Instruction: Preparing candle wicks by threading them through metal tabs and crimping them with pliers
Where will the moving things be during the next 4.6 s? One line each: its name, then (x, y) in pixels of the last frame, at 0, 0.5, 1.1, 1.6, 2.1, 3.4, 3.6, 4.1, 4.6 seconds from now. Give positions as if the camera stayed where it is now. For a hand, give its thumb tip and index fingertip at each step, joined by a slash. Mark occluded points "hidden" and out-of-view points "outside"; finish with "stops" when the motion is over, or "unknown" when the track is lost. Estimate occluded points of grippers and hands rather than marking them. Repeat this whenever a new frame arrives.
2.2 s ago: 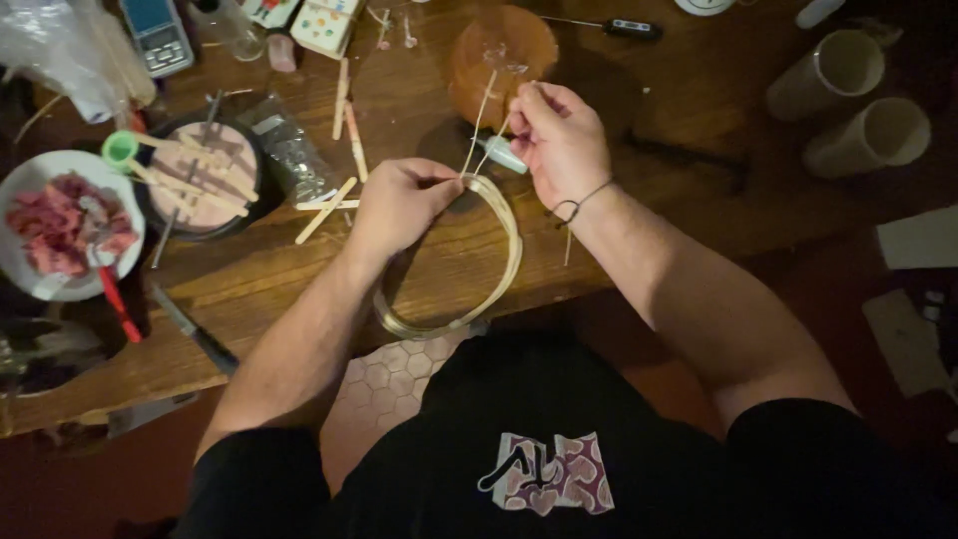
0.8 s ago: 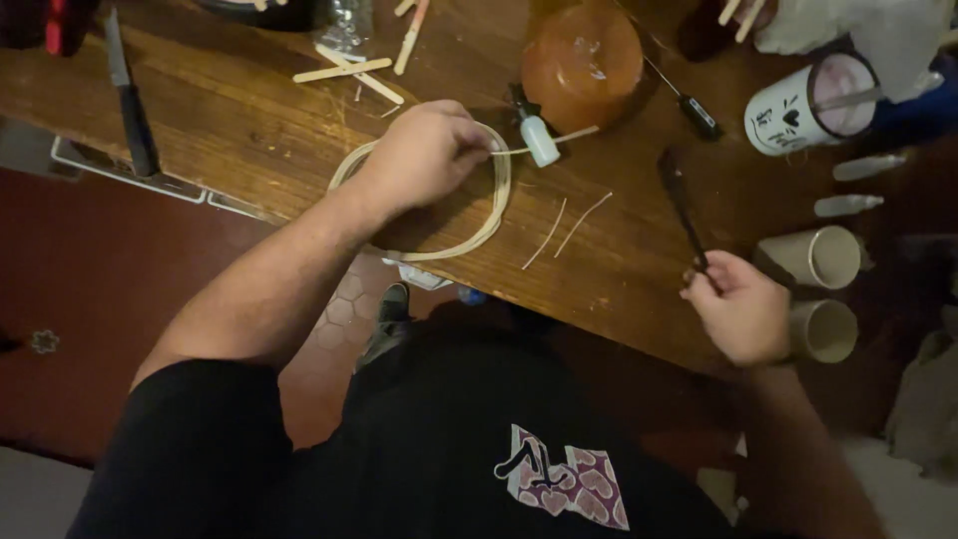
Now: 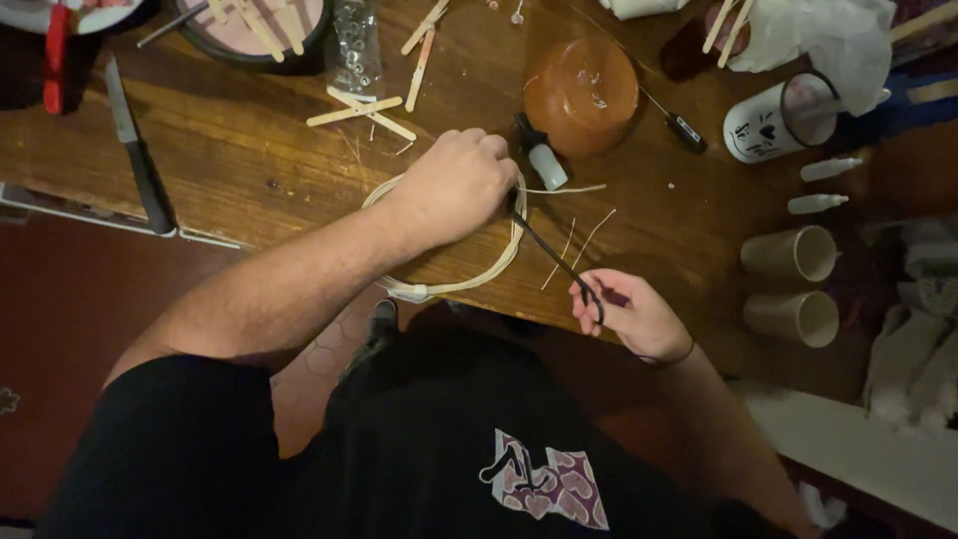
coil of cream wick: (445, 229) (444, 227) (439, 222) (437, 222) (449, 225) (378, 198) (379, 199) (385, 198) (392, 198)
black wick trimmer: (555, 258) (555, 266) (685, 266) (687, 228) (687, 228) (687, 228) (687, 228) (687, 228) (703, 262)
left hand: (501, 179)/(496, 185) (502, 194)/(502, 190) (430, 181)/(444, 187) (445, 141)/(468, 126) (500, 193)/(503, 109) (518, 276)/(501, 271) (527, 270)/(508, 273) (527, 260)/(524, 256) (517, 249)/(521, 256)
right hand: (580, 308)/(572, 288) (570, 317)/(568, 309) (674, 318)/(688, 303) (672, 274)/(674, 245) (549, 115)/(539, 121) (582, 206)/(576, 210) (575, 197)/(578, 207) (658, 231)/(660, 228) (710, 308)/(714, 283)

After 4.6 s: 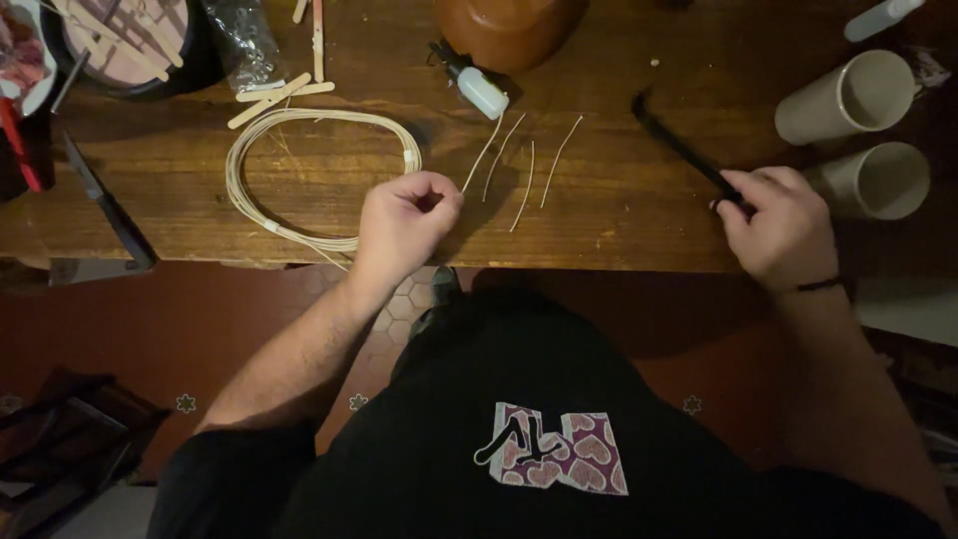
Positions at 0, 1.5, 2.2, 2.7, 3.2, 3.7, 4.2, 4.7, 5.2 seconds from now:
coil of cream wick: (323, 181) (323, 184) (350, 178) (346, 150) stops
black wick trimmer: (689, 153) (508, 241) (610, 257) (708, 178) (714, 158) stops
short wick piece: hidden (483, 173) (588, 132) (588, 132) (597, 133) (656, 206) (655, 291) (548, 331) (404, 350)
left hand: (453, 200)/(457, 207) (422, 197)/(413, 195) (363, 3)/outside (498, 104)/(498, 66) (561, 127)/(549, 128) (618, 225)/(613, 221) (627, 312)/(614, 308) (526, 354)/(503, 354) (361, 373)/(333, 368)
right hand: (725, 204)/(726, 172) (554, 288)/(556, 274) (649, 322)/(648, 279) (707, 243)/(712, 231) (727, 209)/(749, 173) (755, 217)/(752, 217) (703, 286)/(706, 283) (597, 332)/(599, 335) (438, 349)/(439, 356)

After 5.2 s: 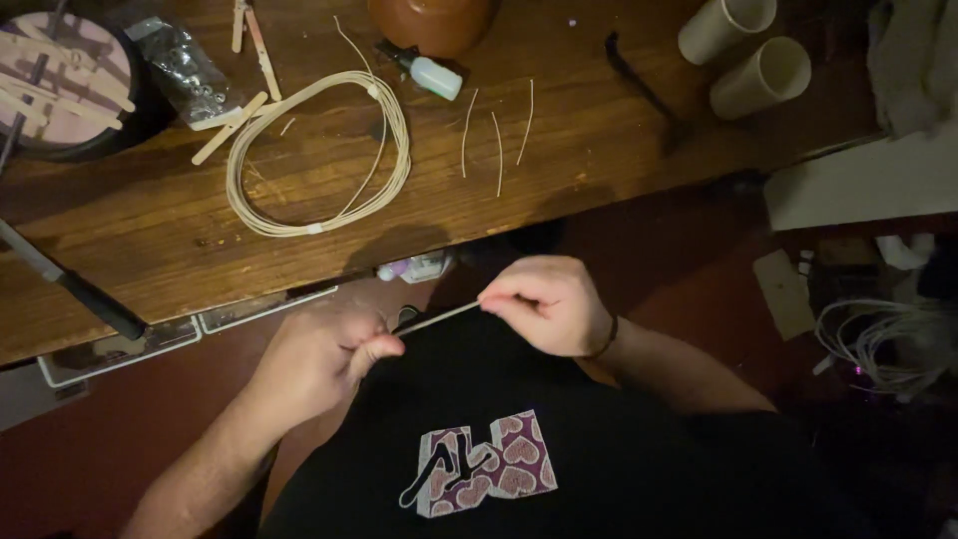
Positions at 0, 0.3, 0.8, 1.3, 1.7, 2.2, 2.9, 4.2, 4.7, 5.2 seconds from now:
short wick piece: (528, 121) (528, 121) (509, 123) (556, 176) (615, 207) (626, 224) (557, 192) (526, 175) stops
short wick piece: (498, 153) (498, 153) (498, 153) (498, 153) (498, 153) (498, 153) (498, 153) (520, 204) (496, 214) (484, 197)
short wick piece: (439, 317) (534, 191) (526, 177) stops
left hand: (408, 348)/(375, 358) (378, 315)/(352, 332) (517, 187)/(494, 157) (536, 205)/(541, 200) (606, 223)/(599, 219) (619, 246)/(604, 252) (497, 215)/(493, 221) (496, 224)/(487, 215) (466, 227)/(432, 231) (453, 222)/(417, 232)
right hand: (477, 296)/(480, 302) (569, 168)/(571, 178) (536, 89)/(544, 101) (611, 134)/(619, 138) (652, 192)/(653, 195) (674, 188)/(667, 205) (600, 170)/(593, 167) (536, 200)/(544, 190) (530, 205)/(530, 203) (540, 209)/(545, 160)

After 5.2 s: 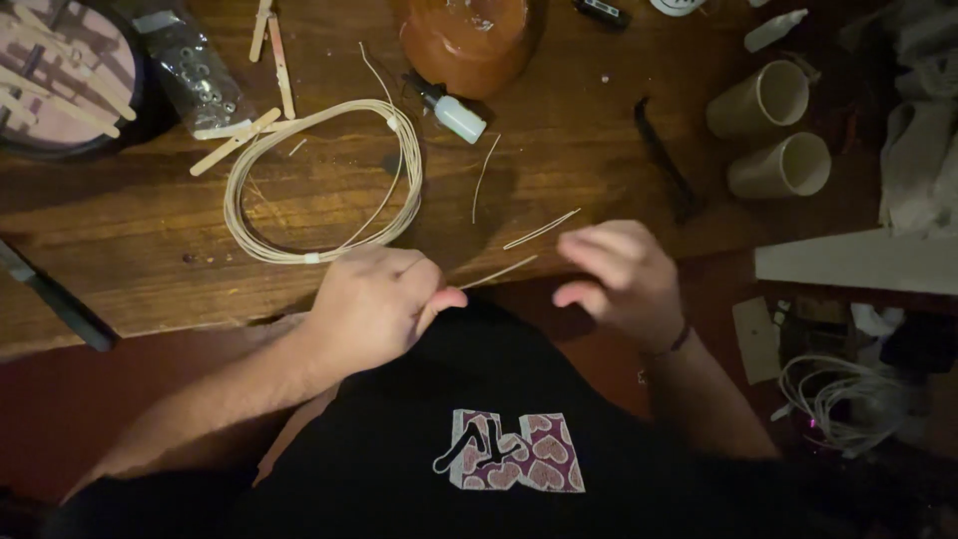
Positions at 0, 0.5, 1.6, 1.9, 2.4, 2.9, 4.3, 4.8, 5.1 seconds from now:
short wick piece: (497, 273) (548, 267) (530, 213) (530, 213) (530, 213) (530, 213) (530, 213) (536, 219) (540, 219)
short wick piece: (482, 177) (482, 177) (526, 247) (499, 279) (452, 318) (432, 336) (524, 217) stops
left hand: (462, 296)/(423, 296) (529, 281)/(495, 287) (522, 262)/(505, 258) (507, 295)/(489, 294) (413, 344)/(386, 340) (399, 354)/(381, 347) (513, 261)/(504, 204) (492, 239)/(488, 229) (499, 238)/(497, 230)
right hand: (550, 289)/(564, 245) (557, 260)/(565, 250) (539, 256)/(537, 235) (511, 280)/(506, 279) (491, 307)/(490, 303) (455, 329)/(456, 321) (564, 229)/(556, 204) (571, 209)/(565, 195) (570, 213)/(566, 200)

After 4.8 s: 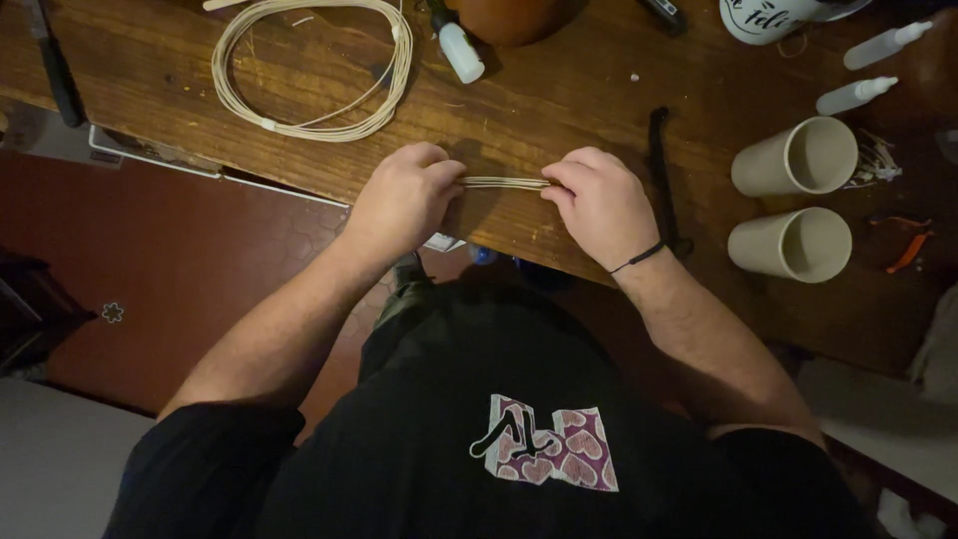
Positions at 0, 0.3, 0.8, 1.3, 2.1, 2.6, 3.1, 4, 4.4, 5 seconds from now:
left hand: (457, 186)/(457, 174) (462, 185)/(465, 177) (283, 123)/(279, 104) (203, 98)/(212, 89) (189, 97)/(202, 95) (197, 100)/(209, 96) (197, 100)/(211, 97) (209, 92)/(215, 97) (414, 165)/(421, 160) (572, 167)/(572, 163)
right hand: (548, 189)/(547, 173) (541, 189)/(542, 175) (423, 146)/(418, 135) outside outside outside outside (576, 172)/(574, 165) (605, 197)/(595, 174) (619, 219)/(613, 192)

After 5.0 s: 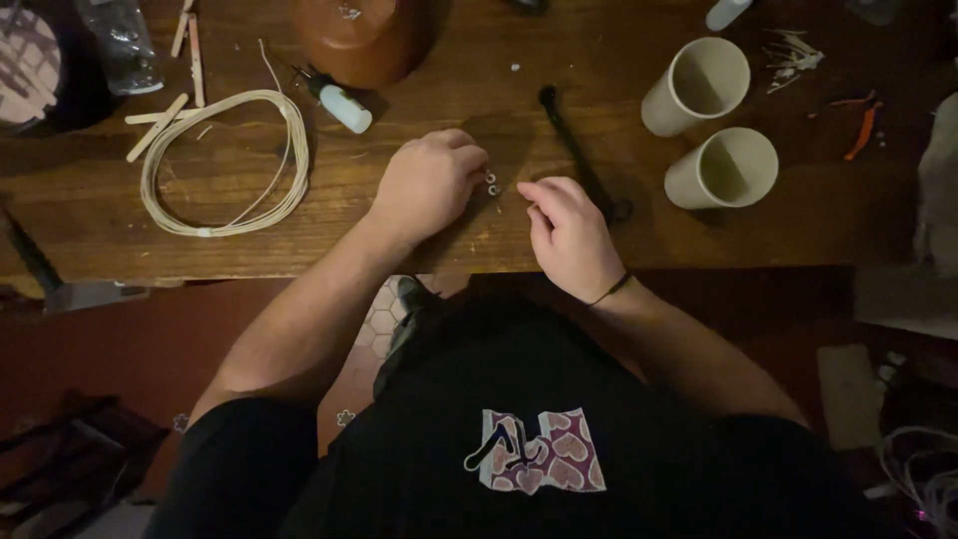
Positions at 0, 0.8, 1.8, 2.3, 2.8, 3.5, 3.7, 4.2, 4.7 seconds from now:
short wick piece: (438, 211) (438, 211) (438, 211) (438, 211) (466, 199) (436, 216) (376, 258) (392, 190) (394, 198)
left hand: (478, 171)/(478, 167) (159, 183)/(161, 170) (237, 154)/(253, 148) (426, 205)/(427, 200) (475, 204)/(466, 198) (441, 236)/(437, 224) (414, 248)/(418, 231) (367, 214)/(372, 213) (365, 220)/(370, 221)
right hand: (536, 206)/(521, 182) (532, 204)/(525, 195) (702, 259)/(689, 252) (865, 86)/(883, 64) (610, 234)/(612, 217) (429, 226)/(421, 215) (401, 225)/(406, 226) (497, 170)/(502, 168) (483, 185)/(494, 181)

